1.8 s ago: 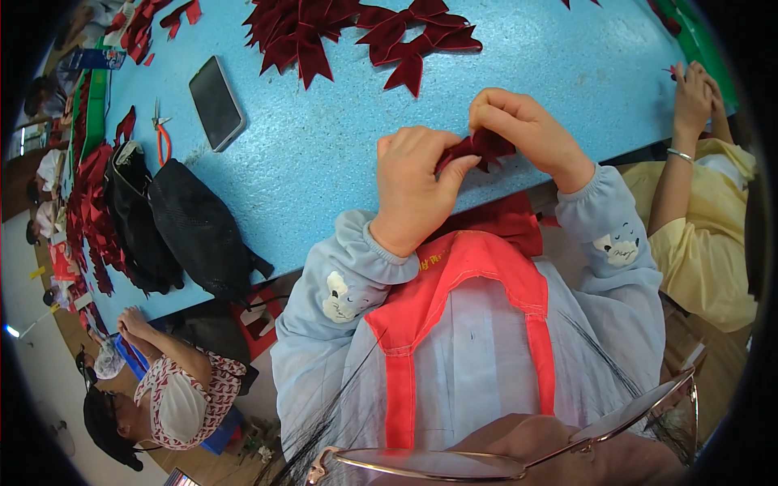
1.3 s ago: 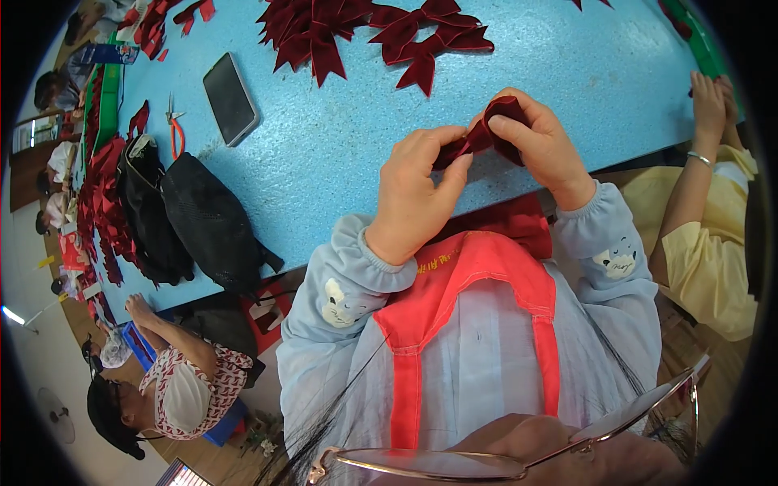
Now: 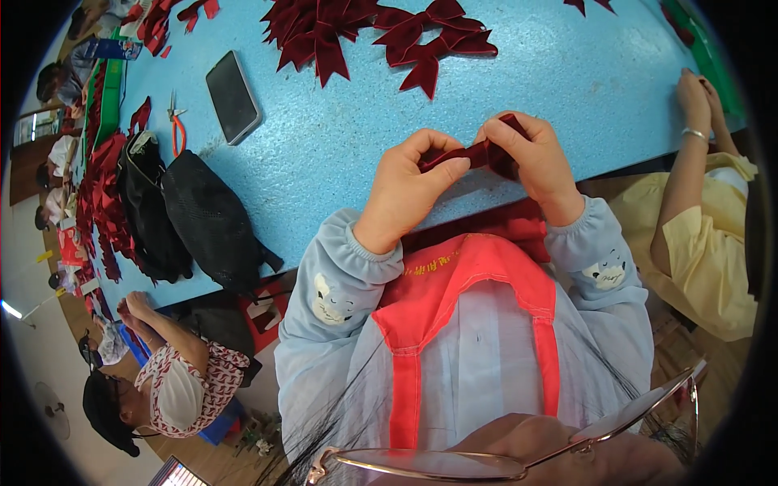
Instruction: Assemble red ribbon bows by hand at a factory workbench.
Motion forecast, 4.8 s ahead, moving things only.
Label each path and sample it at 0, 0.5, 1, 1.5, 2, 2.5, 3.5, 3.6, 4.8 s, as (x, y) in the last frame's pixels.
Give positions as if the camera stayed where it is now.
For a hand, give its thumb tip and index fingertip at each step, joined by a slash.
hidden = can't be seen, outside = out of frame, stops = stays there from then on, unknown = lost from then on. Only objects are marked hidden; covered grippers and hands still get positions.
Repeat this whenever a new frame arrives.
dark red velvet ribbon bow: (479, 154) (456, 123) (443, 125) (429, 133) (434, 135) (435, 130) (435, 134) (435, 134) (441, 137)
left hand: (463, 158)/(461, 151) (440, 153)/(440, 136) (408, 175)/(404, 158) (423, 169)/(422, 161) (443, 169)/(436, 156) (435, 156)/(434, 143) (451, 179)/(445, 161) (451, 179)/(445, 160) (434, 137)/(439, 114)
right hand: (486, 126)/(480, 129) (494, 118)/(486, 102) (474, 127)/(454, 112) (456, 135)/(442, 118) (459, 138)/(441, 122) (464, 139)/(447, 121) (465, 140)/(451, 130) (468, 141)/(450, 132) (470, 154)/(446, 147)

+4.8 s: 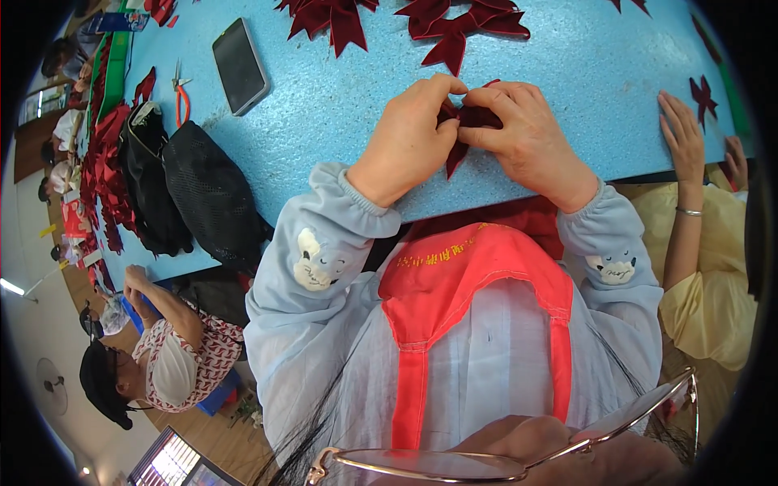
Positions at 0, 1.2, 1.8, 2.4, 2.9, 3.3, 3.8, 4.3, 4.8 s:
dark red velvet ribbon bow: (462, 119) (493, 135) (499, 136) (477, 137) (487, 144) (496, 140) (475, 128) (549, 133) (561, 118)
left hand: (455, 118)/(462, 95) (488, 138)/(481, 126) (486, 136)/(491, 141) (474, 149)/(472, 143) (472, 151)/(471, 149) (484, 150)/(483, 148) (466, 127)/(470, 146) (487, 80)/(492, 84) (548, 123)/(541, 104)
right hand: (492, 140)/(467, 130) (504, 142)/(506, 132) (518, 127)/(505, 127) (492, 132)/(488, 128) (494, 161)/(494, 140) (499, 150)/(489, 135) (494, 146)/(492, 123) (561, 125)/(548, 109) (595, 142)/(599, 120)

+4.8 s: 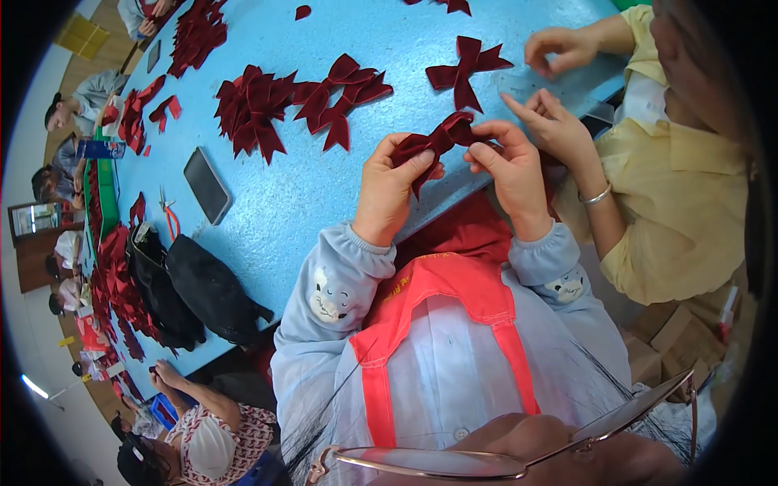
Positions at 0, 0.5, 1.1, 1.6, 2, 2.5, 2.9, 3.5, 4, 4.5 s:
left hand: (427, 151)/(421, 139) (437, 134)/(423, 125) (430, 131)/(420, 130) (433, 166)/(438, 131) (435, 176)/(428, 128) (441, 178)/(439, 134) (438, 183)/(436, 141) (442, 200)/(437, 148) (446, 205)/(438, 156) (440, 204)/(430, 155)
right hand: (477, 144)/(474, 124) (467, 146)/(463, 137) (482, 161)/(473, 153) (468, 159)/(462, 143) (471, 175)/(466, 160) (467, 155)/(459, 142) (471, 163)/(462, 154) (461, 178)/(456, 159) stops

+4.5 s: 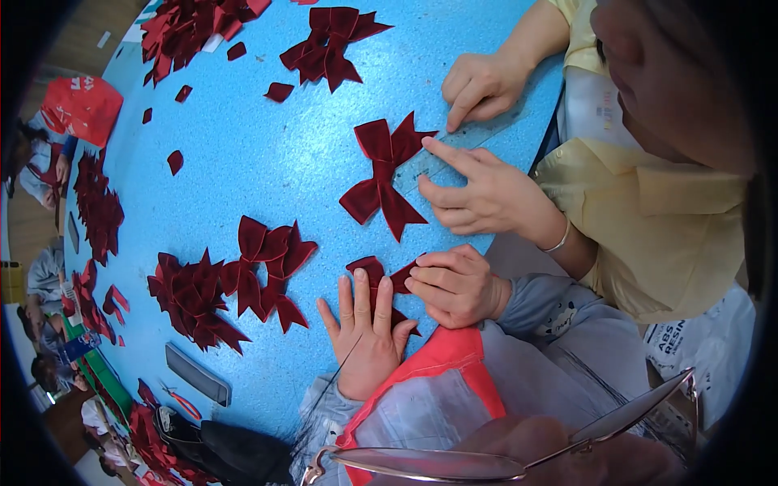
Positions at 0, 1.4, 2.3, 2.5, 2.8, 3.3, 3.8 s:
dark red velvet ribbon bow: (382, 289) (380, 313) (380, 313) (380, 313) (374, 316) (371, 260) (369, 260)
left hand: (416, 319)/(385, 277) (387, 319)/(379, 302) (381, 322)/(374, 306) (381, 322)/(377, 305) (370, 327)/(368, 316) (375, 281)/(380, 263) (365, 291)/(363, 281)
right hand: (429, 293)/(415, 282) (470, 307)/(464, 308) (453, 315)/(454, 312) stops

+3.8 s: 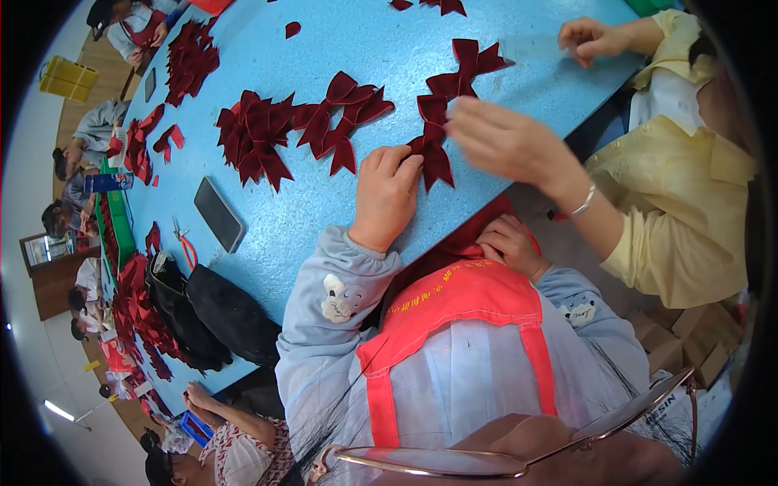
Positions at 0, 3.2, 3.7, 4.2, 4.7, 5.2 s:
dark red velvet ribbon bow: (433, 137) (494, 131) stops

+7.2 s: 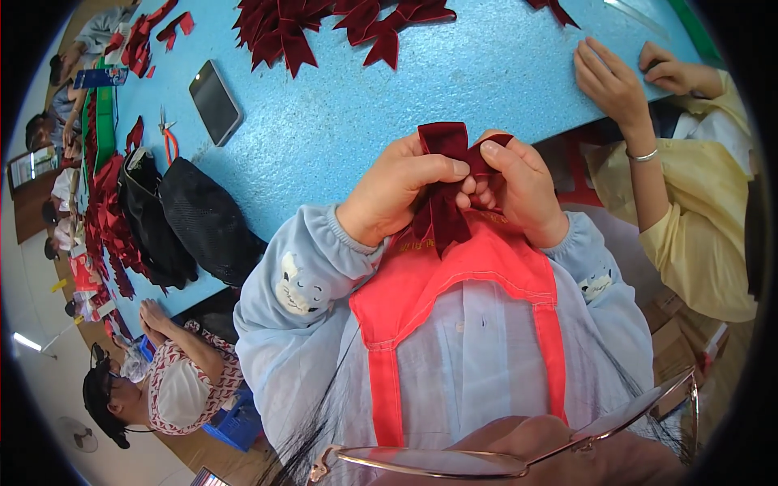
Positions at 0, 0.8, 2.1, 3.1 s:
dark red velvet ribbon bow: (455, 168) (460, 169) (684, 54) (684, 54)
left hand: (463, 166)/(471, 159) (468, 171)/(478, 166) (437, 67)/(443, 70) (434, 68)/(439, 70)
right hand: (486, 142)/(473, 161) (501, 142)/(478, 162) (494, 162)/(481, 167) (489, 160)/(475, 159)

